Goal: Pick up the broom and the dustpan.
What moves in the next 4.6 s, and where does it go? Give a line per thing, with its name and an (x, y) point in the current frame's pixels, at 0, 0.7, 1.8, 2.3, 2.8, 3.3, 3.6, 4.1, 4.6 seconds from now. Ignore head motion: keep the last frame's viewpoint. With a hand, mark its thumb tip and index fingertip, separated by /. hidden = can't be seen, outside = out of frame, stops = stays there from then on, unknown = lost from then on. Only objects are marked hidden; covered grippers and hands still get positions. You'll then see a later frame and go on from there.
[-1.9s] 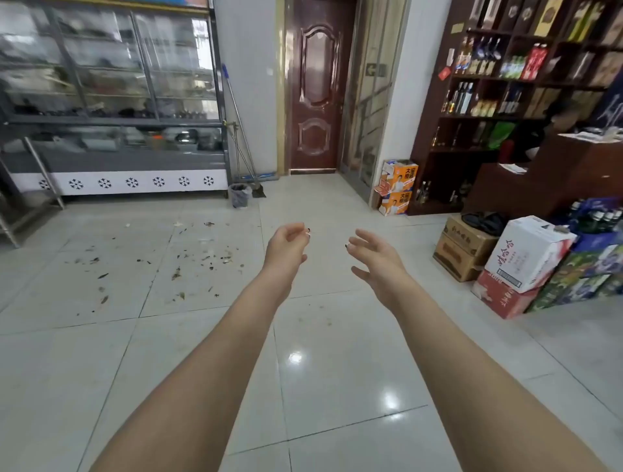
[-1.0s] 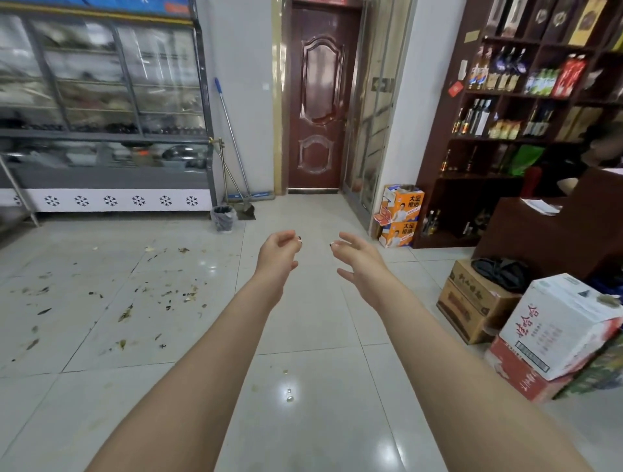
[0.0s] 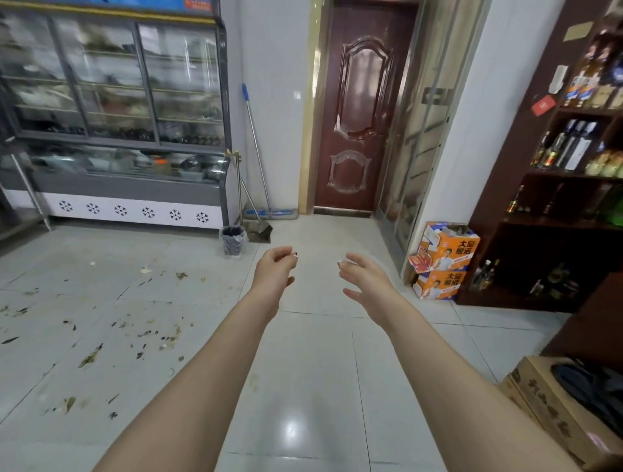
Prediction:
left hand: (293, 259)/(292, 249) (325, 196)/(319, 193) (307, 154)/(307, 152) (306, 143)/(303, 143) (303, 142)/(299, 141) (284, 136)/(281, 136) (276, 135)/(273, 135) (263, 134)/(260, 135) (248, 140)/(245, 142)
right hand: (339, 262)/(344, 254) (349, 196)/(349, 194) (324, 153)/(324, 153) (318, 144)/(317, 144) (311, 142)/(310, 142) (292, 136)/(291, 138) (282, 135)/(280, 136) (267, 134)/(264, 136) (251, 140)/(249, 141)

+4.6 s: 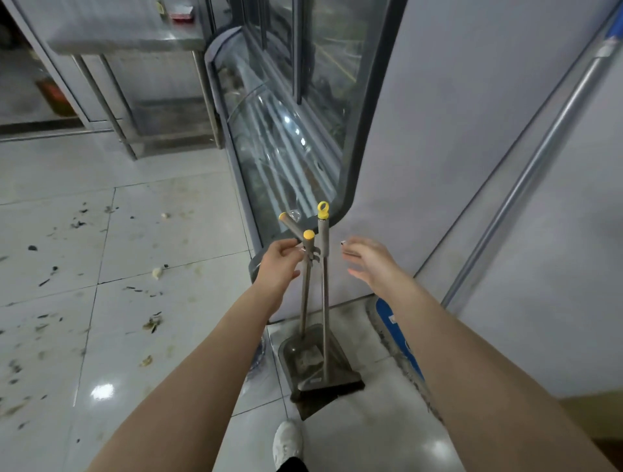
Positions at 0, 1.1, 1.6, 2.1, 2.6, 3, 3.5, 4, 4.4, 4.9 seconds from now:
long-handled gray dustpan: (311, 362) (311, 362) (311, 362) (311, 362) (311, 362) (311, 362) (311, 362) (311, 362) (313, 310) (309, 306)
left hand: (303, 249)/(296, 242) (301, 218)/(301, 213) (304, 223)/(303, 218) (304, 234)/(303, 227) (300, 249)/(299, 243) (299, 260)/(299, 255) (303, 254)/(305, 248) (297, 241)/(302, 235) (300, 228)/(305, 221) (296, 241)/(301, 230)
right hand: (343, 246)/(343, 242) (312, 200)/(315, 196) (319, 213)/(320, 204) (331, 248)/(334, 242) (343, 284)/(350, 280) (340, 329)/(343, 343) (351, 321)/(357, 330) (360, 320)/(366, 327) (362, 308)/(370, 311) (357, 300)/(366, 303)

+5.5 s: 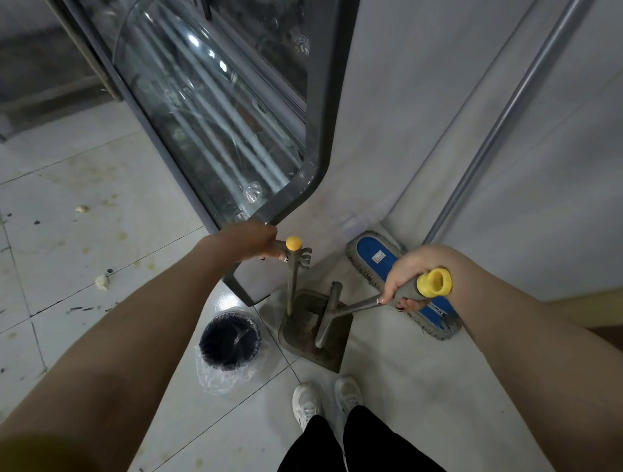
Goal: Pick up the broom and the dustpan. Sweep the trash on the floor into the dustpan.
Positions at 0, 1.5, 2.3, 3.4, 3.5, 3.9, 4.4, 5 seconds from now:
gray broom with yellow loop: (368, 304) (445, 354) outside outside outside outside outside outside
long-handled gray dustpan: (312, 326) (343, 365) outside outside outside outside outside outside
left hand: (287, 256)/(268, 249) (411, 364)/(422, 377) outside unknown
right hand: (385, 306)/(397, 307) (494, 385)/(499, 383) outside outside outside outside outside outside

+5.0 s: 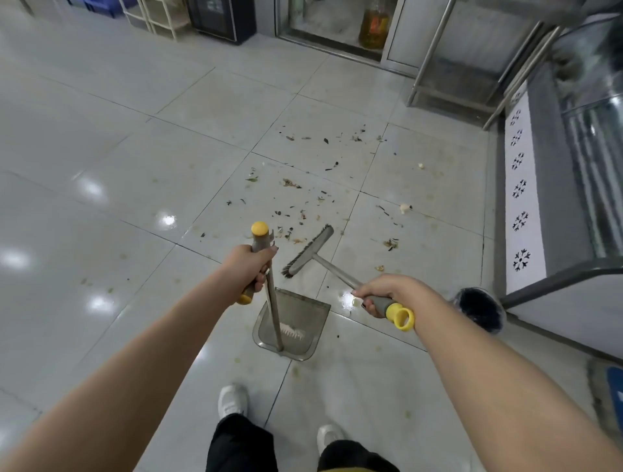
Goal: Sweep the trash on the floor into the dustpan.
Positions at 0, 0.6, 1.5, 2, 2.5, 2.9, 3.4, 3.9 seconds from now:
gray broom with yellow loop: (344, 277) (255, 200) (202, 140) (173, 136) (177, 150) (210, 147) (191, 139) (223, 141)
long-handled gray dustpan: (291, 325) (164, 238) (134, 150) (105, 129) (104, 115) (114, 117) (120, 117) (123, 113)
scattered vegetable scraps: (310, 197) (310, 197) (310, 197) (310, 197) (310, 197) (235, 109) stops
left hand: (275, 247)/(265, 263) (183, 167)/(168, 175) (136, 101)/(123, 109) (121, 88)/(105, 94) (130, 81)/(121, 86) (138, 79)/(131, 85) (147, 80)/(140, 84) (158, 74)/(158, 81)
right hand: (353, 300)/(359, 301) (260, 221)/(266, 221) (207, 147)/(214, 152) (178, 140)/(187, 144) (184, 155)/(191, 157) (217, 153)/(224, 156) (198, 145)/(204, 145) (229, 148)/(234, 150)

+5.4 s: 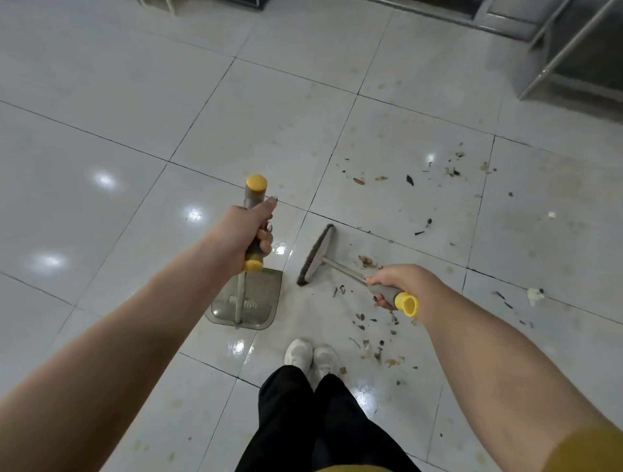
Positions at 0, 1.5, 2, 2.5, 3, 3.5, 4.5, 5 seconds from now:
gray broom with yellow loop: (350, 273) (358, 284) (384, 292) (401, 225) (402, 129) (371, 77) (408, 66) (452, 104)
long-handled gray dustpan: (245, 299) (247, 273) (254, 257) (294, 202) (335, 89) (309, 11) outside (391, 1)
scattered vegetable scraps: (382, 265) (382, 265) (386, 267) (390, 277) (390, 277) (390, 277) (390, 277) (429, 151)
left hand: (276, 198)/(267, 218) (296, 171)/(283, 182) (308, 153)/(295, 165) (323, 98)/(311, 111) (344, 4)/(333, 12) outside outside outside
right hand: (363, 284)/(374, 297) (372, 302)/(382, 313) (395, 310)/(405, 322) (414, 238)/(426, 249) (410, 139)/(425, 148) (376, 89)/(387, 90) (419, 74)/(424, 82) (460, 115)/(465, 123)

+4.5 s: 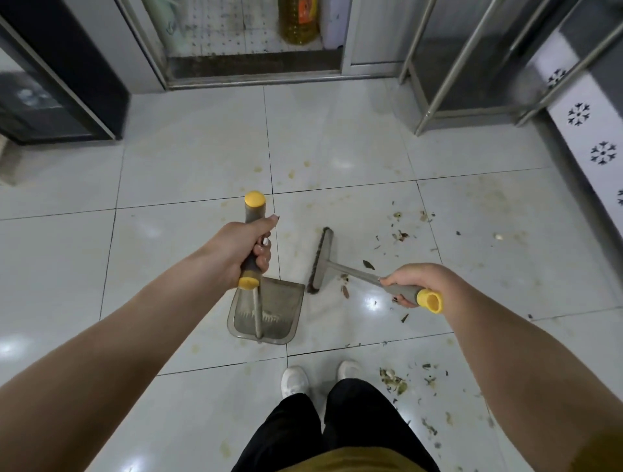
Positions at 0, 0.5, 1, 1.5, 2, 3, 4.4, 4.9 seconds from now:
gray broom with yellow loop: (362, 275) (425, 290) (479, 277) (427, 183) (435, 207) (462, 191) (545, 235) (544, 230)
long-handled gray dustpan: (266, 310) (340, 296) (396, 272) (388, 191) (397, 170) (454, 198) (516, 195) (552, 183)
scattered vegetable scraps: (399, 375) (434, 365) (463, 341) (443, 277) (433, 291) (433, 313) (433, 313) (450, 306)
left hand: (279, 218)/(262, 233) (365, 206)/(356, 218) (414, 175)/(408, 183) (407, 123)/(400, 127) (427, 113)/(419, 115) (472, 135)/(463, 137) (547, 132)/(541, 131) (570, 131)/(561, 129)
right hand: (380, 285)/(392, 296) (442, 305)/(454, 316) (496, 287)/(508, 301) (433, 195)/(438, 203) (439, 221)/(442, 231) (466, 211)/(467, 224) (542, 254)/(543, 266) (537, 245)/(540, 250)

